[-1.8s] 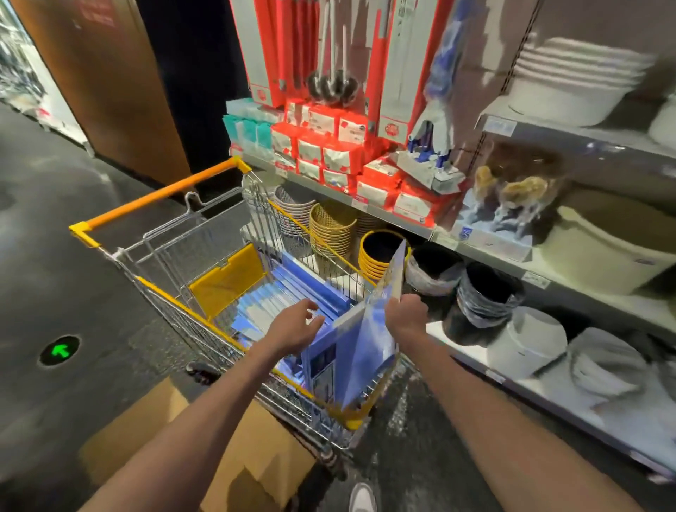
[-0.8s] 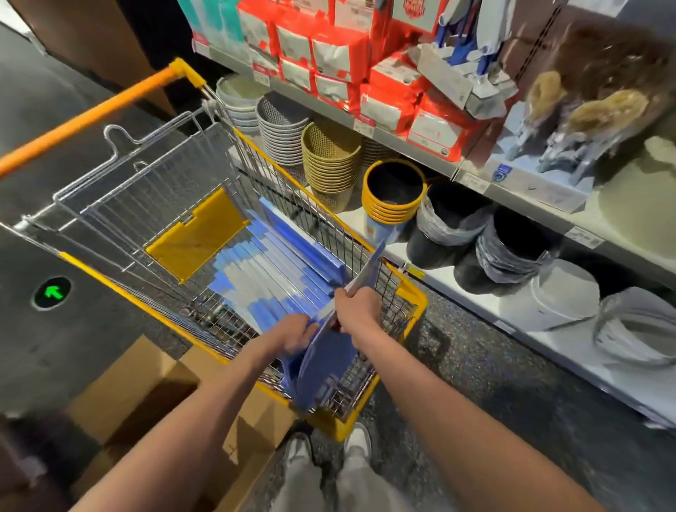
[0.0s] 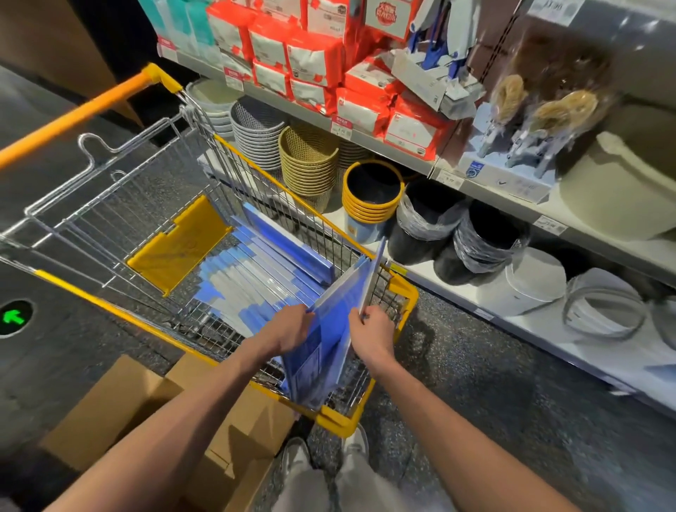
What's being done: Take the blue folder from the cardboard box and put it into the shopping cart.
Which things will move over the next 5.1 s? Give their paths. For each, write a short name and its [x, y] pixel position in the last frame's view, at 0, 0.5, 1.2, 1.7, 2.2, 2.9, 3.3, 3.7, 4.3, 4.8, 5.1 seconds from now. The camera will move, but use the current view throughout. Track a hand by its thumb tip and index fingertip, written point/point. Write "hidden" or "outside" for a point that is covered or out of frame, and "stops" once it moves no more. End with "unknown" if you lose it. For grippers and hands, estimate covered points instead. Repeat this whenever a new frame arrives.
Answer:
blue plastic folder: [349, 327] [343, 332] [341, 333] [339, 327] [343, 326] [347, 335] [342, 333] [342, 325] [348, 335] [335, 344] [335, 344]
blue plastic folder: [330, 327] [333, 329] [334, 329] [334, 325] [337, 324] [340, 334] [335, 332] [334, 323] [337, 331] [334, 349] [334, 349]
pair of blue plastic folders: [319, 329] [322, 328] [322, 325] [321, 323] [322, 325] [317, 331] [313, 330] [310, 329] [308, 328] [302, 335] [318, 353]
left hand: [311, 312]/[302, 327] [331, 328]/[321, 337] [340, 338]/[329, 337] [336, 356]/[333, 337] [333, 387]/[323, 359] [322, 355]/[316, 337] [314, 349]/[313, 335] [309, 350]/[313, 337] [317, 340]/[320, 331] [304, 348]/[301, 340] [263, 358]/[246, 347]
right hand: [354, 307]/[355, 321] [335, 324]/[333, 327] [329, 299]/[339, 325] [335, 312]/[344, 320] [332, 325]/[340, 325] [345, 334]/[348, 335] [345, 342]/[342, 346] [347, 323]/[346, 328] [357, 322]/[361, 323] [346, 351]/[355, 357] [355, 385]/[368, 382]

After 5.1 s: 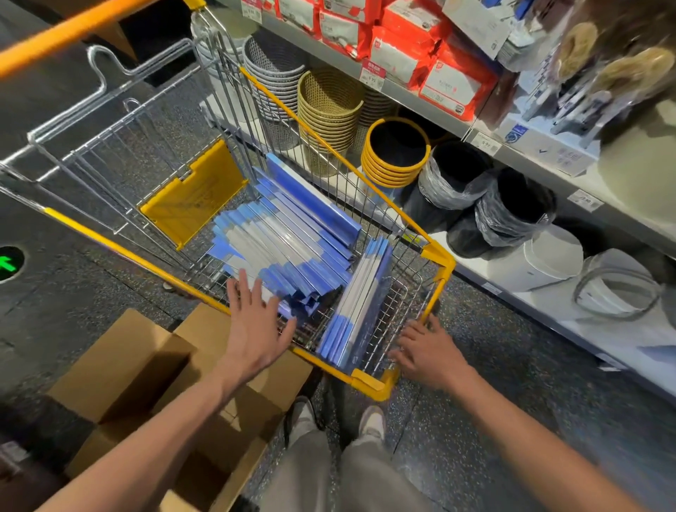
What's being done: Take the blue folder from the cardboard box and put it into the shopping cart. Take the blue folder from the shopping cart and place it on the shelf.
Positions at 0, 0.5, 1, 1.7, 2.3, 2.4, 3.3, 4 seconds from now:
yellow-trimmed wire shopping cart: [241, 213] [271, 228] [343, 254] [472, 325] [573, 506] outside outside outside
left hand: [297, 319]/[275, 306] [337, 352]/[311, 317] [439, 396]/[405, 352] [599, 511]/[562, 471] outside outside outside outside
right hand: [390, 350]/[399, 347] [434, 377]/[430, 371] [514, 405]/[502, 394] outside outside outside outside outside

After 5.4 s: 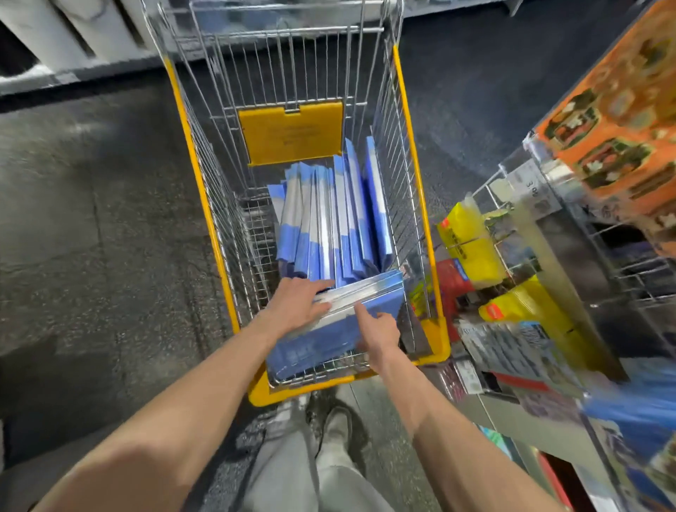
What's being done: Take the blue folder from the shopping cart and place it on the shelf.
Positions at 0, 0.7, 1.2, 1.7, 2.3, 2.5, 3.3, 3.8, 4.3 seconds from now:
blue plastic folder: [338, 333] [334, 333] [336, 306] [377, 327] [514, 491] outside hidden hidden hidden
blue plastic folder: [336, 319] [332, 328] [334, 298] [366, 318] [473, 460] [536, 508] hidden hidden hidden
pair of blue plastic folders: [335, 302] [322, 297] [322, 332] stops
left hand: [331, 301]/[332, 278] [328, 286]/[330, 277] [352, 274]/[349, 287] [409, 293]/[409, 280] [556, 451]/[563, 285] outside unknown
right hand: [354, 300]/[371, 315] [349, 310]/[349, 321] [360, 272]/[362, 279] [391, 264]/[393, 285] [661, 403]/[530, 377] unknown

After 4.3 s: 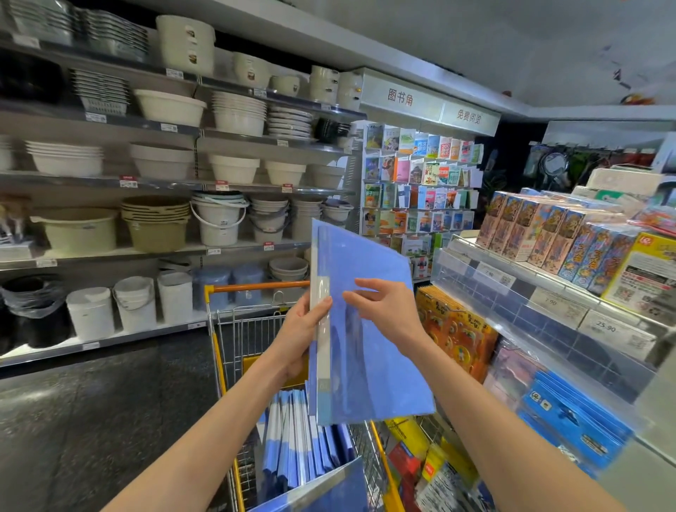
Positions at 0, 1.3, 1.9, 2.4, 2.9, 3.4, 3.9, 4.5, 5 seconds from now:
blue plastic folder: [372, 329] [380, 293] [361, 298] [380, 295] [380, 304] [399, 283] [620, 293] outside hidden
blue plastic folder: [343, 325] [258, 257] [350, 281] [371, 295] [362, 304] [393, 283] [573, 296] outside hidden
left hand: [332, 300]/[336, 287] [234, 235]/[244, 235] [342, 276]/[357, 259] [400, 301]/[378, 260] [356, 257]/[353, 246] [390, 221]/[407, 242] [581, 200]/[626, 233] outside outside
right hand: [345, 293]/[356, 280] [421, 249]/[422, 251] [432, 247]/[430, 247] [434, 238]/[431, 239] [369, 268]/[372, 271] [382, 275]/[405, 236] [640, 235]/[628, 217] unknown

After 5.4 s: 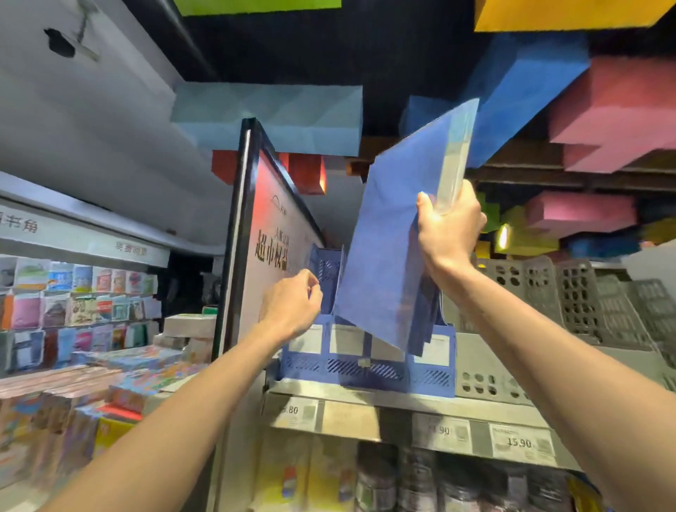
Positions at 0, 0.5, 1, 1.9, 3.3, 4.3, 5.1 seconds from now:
blue plastic folder: [408, 234] [375, 232] [370, 243] [351, 251] [346, 257] [343, 268] [385, 297]
blue plastic folder: [397, 232] [366, 230] [362, 242] [340, 251] [341, 257] [337, 268] [368, 290]
left hand: [315, 283]/[315, 284] [323, 289]/[319, 294] [352, 288]/[339, 289] [351, 284]/[348, 285] [339, 309]/[346, 301] [344, 294]/[347, 283] outside
right hand: [426, 192]/[439, 192] [375, 199]/[396, 190] [366, 216]/[380, 215] [350, 255]/[349, 258] [341, 297]/[343, 276] [343, 283]/[342, 287] [279, 506]/outside

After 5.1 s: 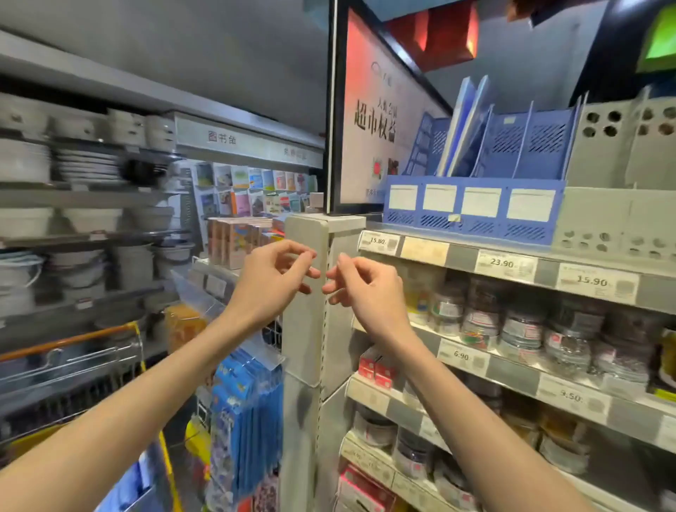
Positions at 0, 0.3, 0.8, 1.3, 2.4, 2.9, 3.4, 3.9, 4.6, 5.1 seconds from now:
pair of blue plastic folders: hidden outside outside outside outside outside outside outside outside [62, 483]
left hand: [308, 257]/[314, 260] [175, 395]/[185, 399] outside outside outside outside outside outside [64, 505]/outside [61, 444]/[53, 454]
right hand: [343, 256]/[330, 279] [188, 396]/[180, 420] outside outside outside outside outside outside outside/[80, 502] [63, 456]/[71, 444]

